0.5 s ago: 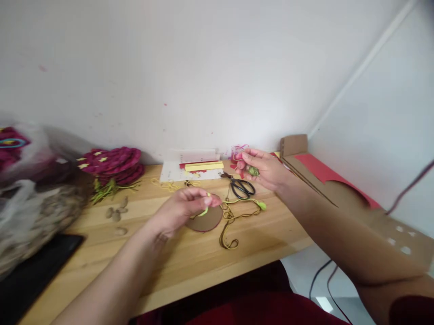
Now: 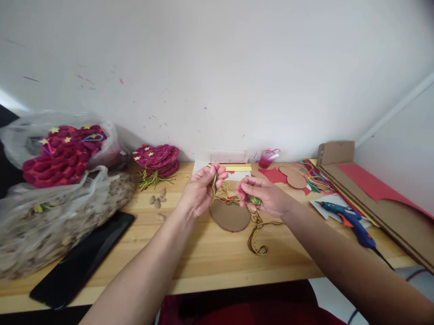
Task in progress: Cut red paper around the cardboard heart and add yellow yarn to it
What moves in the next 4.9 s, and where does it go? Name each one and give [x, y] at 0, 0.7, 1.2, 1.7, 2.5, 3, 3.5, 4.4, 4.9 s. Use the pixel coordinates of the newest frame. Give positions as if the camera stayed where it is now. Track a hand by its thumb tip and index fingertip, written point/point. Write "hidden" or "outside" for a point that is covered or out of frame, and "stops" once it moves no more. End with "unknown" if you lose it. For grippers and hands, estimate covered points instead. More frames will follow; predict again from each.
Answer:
long yellow and brown yarn strands: [241, 204] [244, 198] [259, 210] [265, 211] [247, 198] [232, 210] [233, 207] [235, 204] [237, 203]
small olive-green yarn ball: [254, 200] hidden hidden hidden [274, 192] [267, 189] hidden hidden hidden
left hand: [218, 167]/[217, 169] [204, 158]/[202, 159] [244, 196]/[249, 202] [239, 191]/[242, 194] [229, 180]/[226, 182] [249, 193]/[240, 198] [247, 198]/[243, 200] [239, 188]/[235, 185] [241, 187]/[240, 188]
right hand: [240, 185]/[242, 192] [242, 181]/[246, 188] [243, 186]/[232, 191] [241, 189]/[231, 183] [247, 189]/[251, 192] [239, 196]/[244, 197] [242, 191]/[239, 193] [237, 194]/[229, 186] [235, 193]/[238, 198]

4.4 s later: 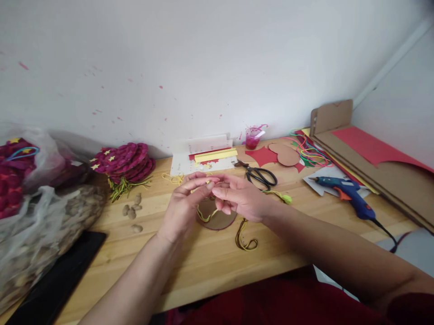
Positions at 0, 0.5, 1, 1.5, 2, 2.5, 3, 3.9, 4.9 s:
long yellow and brown yarn strands: [212, 204] [214, 202] [215, 197] [215, 191] [217, 163] [226, 147] [220, 123] [229, 140] [237, 184]
left hand: [213, 184]/[210, 181] [215, 183]/[216, 183] [218, 188]/[218, 177] [203, 178]/[200, 179] [146, 157]/[145, 159] [119, 159]/[120, 160] [102, 161]/[107, 162] [122, 159]/[120, 161] [175, 182]/[172, 182]
right hand: [211, 192]/[204, 182] [211, 190]/[216, 194] [215, 186]/[222, 192] [216, 186]/[215, 192] [237, 164]/[238, 167] [254, 145]/[254, 147] [248, 102]/[254, 112] [258, 121]/[264, 129] [280, 163]/[286, 172]

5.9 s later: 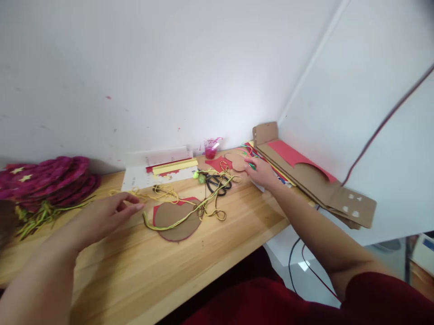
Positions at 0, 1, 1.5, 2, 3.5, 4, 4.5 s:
stack of cardboard and colored paper sheets: [305, 175] [311, 165] [316, 157] [328, 161] [340, 163] [335, 162] [325, 164]
large tangled bundle of olive-yellow yarn: hidden hidden hidden hidden [276, 146] [269, 141] [259, 146]
right hand: [246, 165]/[245, 160] [283, 175]/[285, 164] [294, 162]/[289, 158] [295, 161]/[290, 156] [306, 149]/[299, 145] [302, 150]/[295, 145] [287, 155]/[275, 142]

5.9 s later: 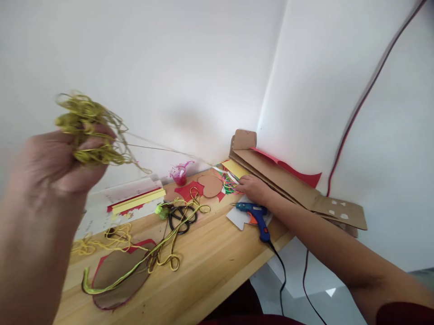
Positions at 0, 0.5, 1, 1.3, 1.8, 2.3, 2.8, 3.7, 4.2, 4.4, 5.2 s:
large tangled bundle of olive-yellow yarn: hidden hidden outside outside [58, 281] [82, 268] [83, 270] [71, 269] [78, 255] [68, 260] [54, 260]
right hand: [240, 190]/[238, 191] [239, 187]/[230, 189] [221, 188]/[223, 195] [93, 278]/[95, 221] [59, 267]/[79, 254] [88, 258]/[97, 244] [100, 267]/[97, 240] [98, 247]/[110, 237] [107, 286]/[108, 286] [74, 284]/[94, 273] [88, 251]/[103, 243]

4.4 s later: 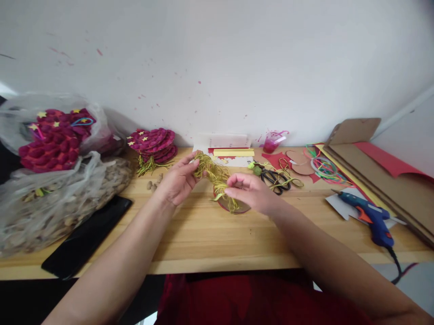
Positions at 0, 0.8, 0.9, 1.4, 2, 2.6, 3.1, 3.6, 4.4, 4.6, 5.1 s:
large tangled bundle of olive-yellow yarn: [213, 174] [209, 170] [210, 171] [210, 167] [214, 178] [231, 178] [256, 168] [270, 163] [246, 176] stops
left hand: [202, 162]/[202, 152] [200, 163]/[201, 152] [204, 165]/[205, 155] [208, 166]/[206, 153] [206, 173]/[206, 156] [222, 177]/[220, 170] [226, 181]/[231, 174] [226, 179]/[228, 173] [245, 209]/[244, 187] [241, 204]/[239, 183] [238, 199]/[234, 176]
right hand: [223, 191]/[228, 191] [235, 173]/[236, 173] [233, 174]/[232, 171] [237, 171]/[229, 168] [220, 209]/[227, 155] [236, 174]/[232, 167] [260, 158]/[258, 154] [266, 153]/[268, 145] [251, 168]/[239, 162] [251, 170]/[236, 160] [251, 170]/[238, 158]

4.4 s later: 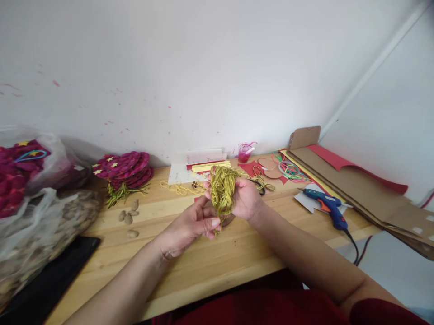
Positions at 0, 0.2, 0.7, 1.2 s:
large tangled bundle of olive-yellow yarn: [222, 189] [221, 190] [221, 189] [211, 196]
left hand: [223, 222]/[223, 199] [220, 218]/[218, 196] [216, 213]/[212, 191] [213, 202]/[211, 193]
right hand: [226, 181]/[214, 177] [226, 183]/[211, 175] [225, 183]/[212, 174] [220, 198]/[209, 174]

